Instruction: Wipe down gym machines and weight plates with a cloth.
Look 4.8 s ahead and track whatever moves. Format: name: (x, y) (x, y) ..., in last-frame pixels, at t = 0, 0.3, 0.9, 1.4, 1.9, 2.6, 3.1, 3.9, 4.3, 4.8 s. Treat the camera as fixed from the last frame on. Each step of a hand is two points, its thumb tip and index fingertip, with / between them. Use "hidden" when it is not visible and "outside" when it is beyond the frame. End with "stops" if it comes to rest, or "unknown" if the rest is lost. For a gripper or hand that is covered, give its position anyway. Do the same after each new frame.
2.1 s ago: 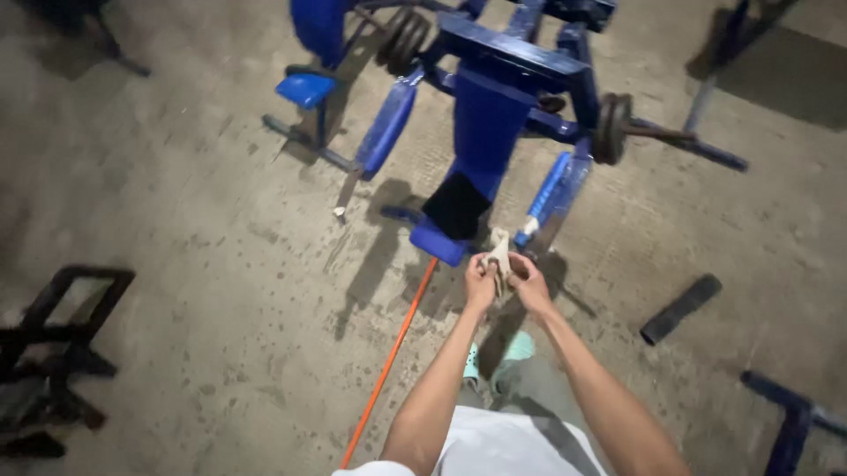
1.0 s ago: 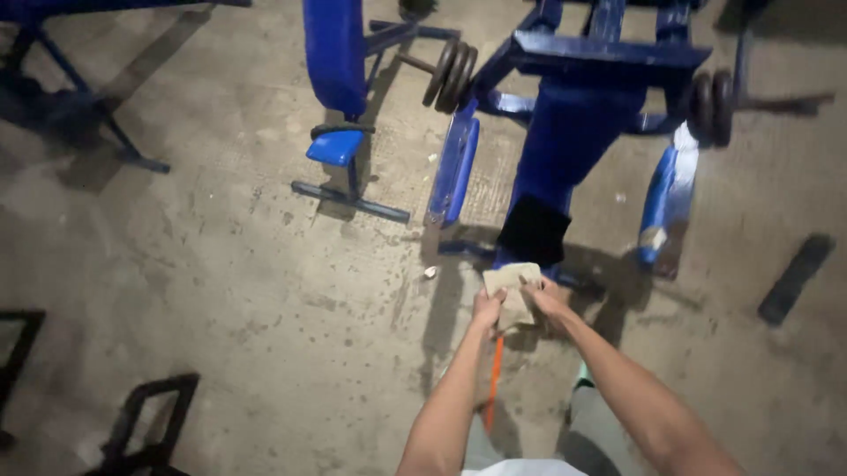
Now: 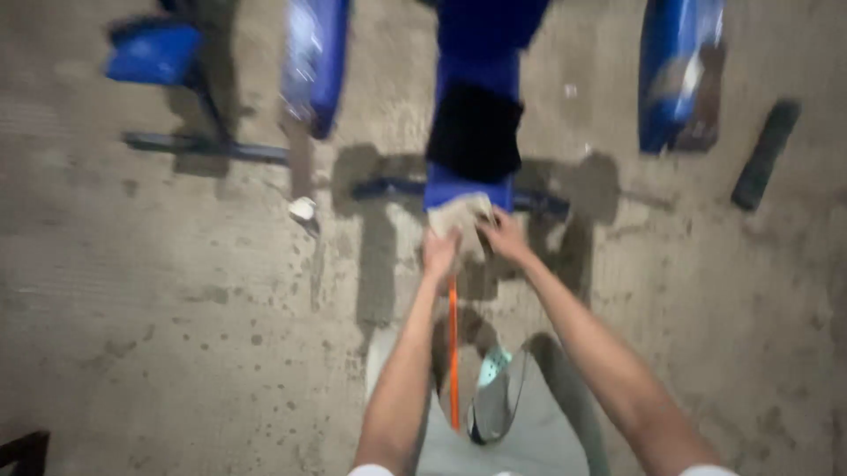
beige cleaning cloth: (462, 223) (464, 206) (480, 214) (484, 214) (482, 210) (491, 203) (496, 199) (512, 201) (514, 157) (529, 121)
black folded cloth: (475, 131) (475, 131) (503, 127) (521, 129) (630, 164) (593, 177) (591, 188) (590, 237) stops
left hand: (459, 230)/(454, 227) (469, 214)/(461, 211) (473, 206)/(472, 199) (480, 202)/(477, 195) (477, 199)/(475, 192) (486, 190)/(483, 181) (493, 187)/(489, 177) (499, 189)/(490, 188) (488, 165)/(474, 142) (459, 184)/(471, 162)
right hand: (477, 226)/(479, 218) (484, 209)/(486, 199) (528, 138)/(564, 127) (553, 141)/(555, 126) (659, 171)/(664, 143) (610, 201)/(609, 181) (615, 188)/(612, 174) (524, 199)/(525, 185) (500, 172)/(509, 149) (494, 128)/(516, 89)

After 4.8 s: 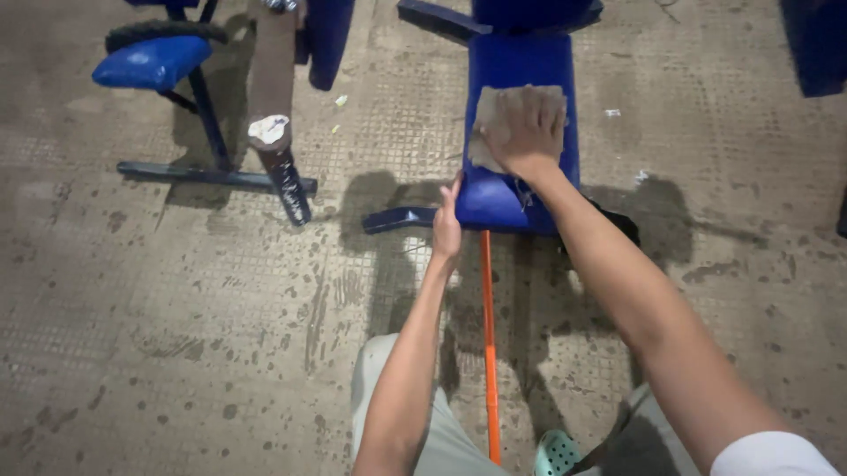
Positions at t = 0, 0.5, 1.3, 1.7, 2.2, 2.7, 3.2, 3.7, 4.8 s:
beige cleaning cloth: (519, 124) (489, 148) (517, 113) (541, 169) (542, 130) (542, 150) (537, 154) (503, 112) (522, 112)
left hand: (444, 188)/(460, 172) (450, 186)/(452, 173) (467, 185)/(455, 162) (488, 178)/(466, 151) (488, 173)/(462, 146) (482, 179)/(460, 153) (486, 181)/(463, 151) (494, 184)/(479, 151) (498, 160)/(481, 131)
right hand: (482, 132)/(503, 92) (451, 173)/(460, 140) (492, 118)/(512, 83) (522, 175)/(552, 141) (524, 146)/(555, 113) (525, 168)/(537, 138) (514, 172)/(520, 140) (503, 102)/(514, 101) (495, 115)/(515, 78)

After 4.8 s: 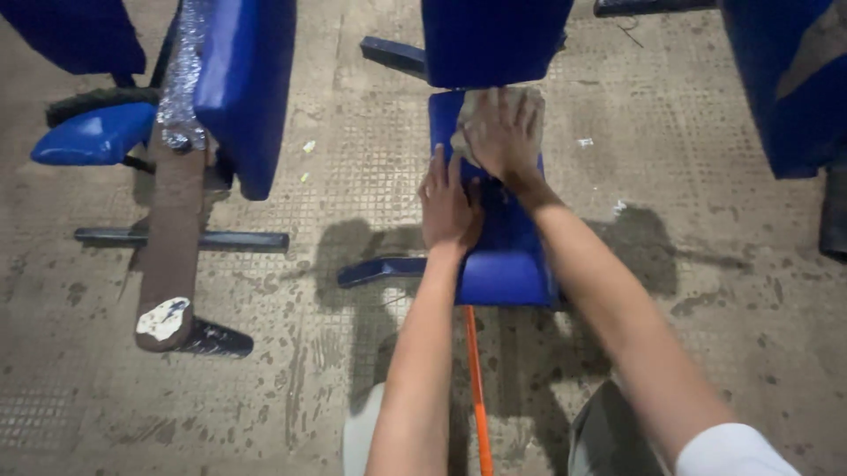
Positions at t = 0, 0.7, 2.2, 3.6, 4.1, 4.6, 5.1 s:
beige cleaning cloth: (499, 123) (457, 105) (501, 90) (507, 119) (499, 124) (493, 187) (488, 136)
left hand: (477, 178)/(457, 149) (463, 182)/(436, 144) (460, 170)/(444, 147) (466, 164)/(454, 134) (475, 160)/(457, 137) (460, 176)/(454, 159) (457, 201)/(433, 178)
right hand: (472, 128)/(489, 88) (428, 122)/(431, 97) (506, 77)/(517, 60) (478, 132)/(492, 96) (469, 146)/(476, 107) (465, 216)/(469, 173) (451, 166)/(462, 123)

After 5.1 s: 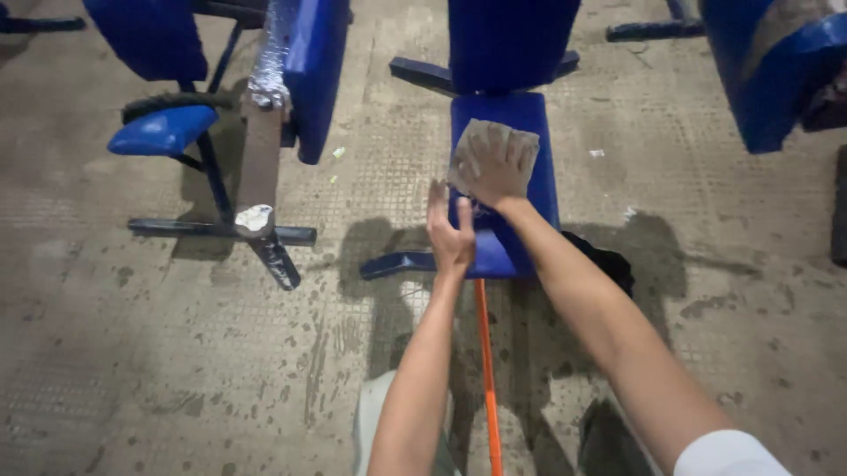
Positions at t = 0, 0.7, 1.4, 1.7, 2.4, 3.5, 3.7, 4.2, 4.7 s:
beige cleaning cloth: (494, 155) (517, 224) (507, 194) (501, 181) (518, 179) (518, 131) (515, 146) (482, 126) (534, 122)
left hand: (463, 203)/(443, 185) (477, 217)/(466, 200) (481, 216)/(466, 195) (482, 209)/(466, 190) (476, 205)/(467, 181) (483, 173)/(470, 156) (479, 176)/(467, 155) (475, 176)/(460, 143) (474, 173)/(465, 150)
right hand: (460, 179)/(471, 143) (491, 244)/(492, 218) (480, 217)/(481, 183) (482, 207)/(484, 170) (490, 200)/(495, 166) (489, 142)/(504, 111) (491, 161)/(498, 132) (459, 146)/(455, 125) (532, 122)/(545, 97)

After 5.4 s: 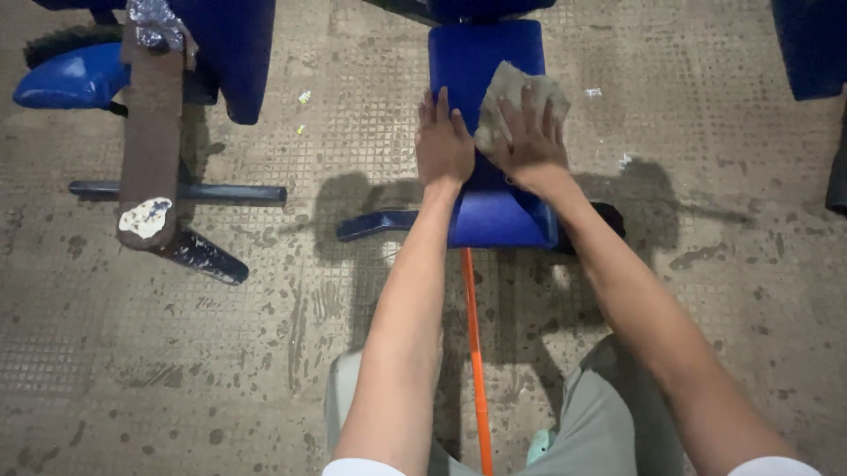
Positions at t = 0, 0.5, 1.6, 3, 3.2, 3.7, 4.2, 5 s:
beige cleaning cloth: (521, 111) (508, 120) (499, 65) (496, 60) (467, 86) (512, 135) outside (368, 17)
left hand: (457, 111)/(442, 84) (472, 119)/(463, 88) (458, 103)/(447, 71) (466, 98)/(440, 74) (460, 98)/(443, 76) (453, 81)/(430, 56) outside (279, 38)/outside
right hand: (496, 136)/(503, 95) (483, 154)/(481, 113) (460, 83)/(474, 37) (468, 91)/(478, 43) (456, 123)/(446, 85) (491, 139)/(487, 134) outside outside/(376, 25)

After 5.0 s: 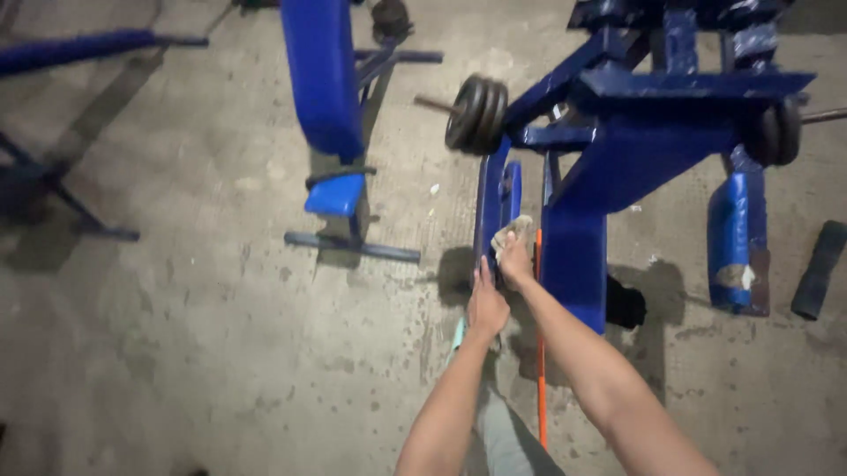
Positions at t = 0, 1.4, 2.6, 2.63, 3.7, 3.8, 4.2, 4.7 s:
beige cleaning cloth: (512, 238) (482, 227) (495, 204) (491, 201) (490, 228) (493, 214) (496, 207) (503, 201)
left hand: (497, 297)/(479, 256) (448, 182)/(450, 193) (490, 162)/(497, 140) (489, 162)/(496, 140) (499, 166)/(495, 139) (499, 166)/(495, 138) (498, 165)/(498, 142) (504, 168)/(496, 133)
right hand: (509, 234)/(513, 236) (484, 226)/(489, 235) (495, 202)/(500, 204) (495, 196)/(499, 198) (502, 221)/(504, 226) (505, 196)/(505, 201) (506, 200)/(498, 205) (508, 182)/(495, 186)

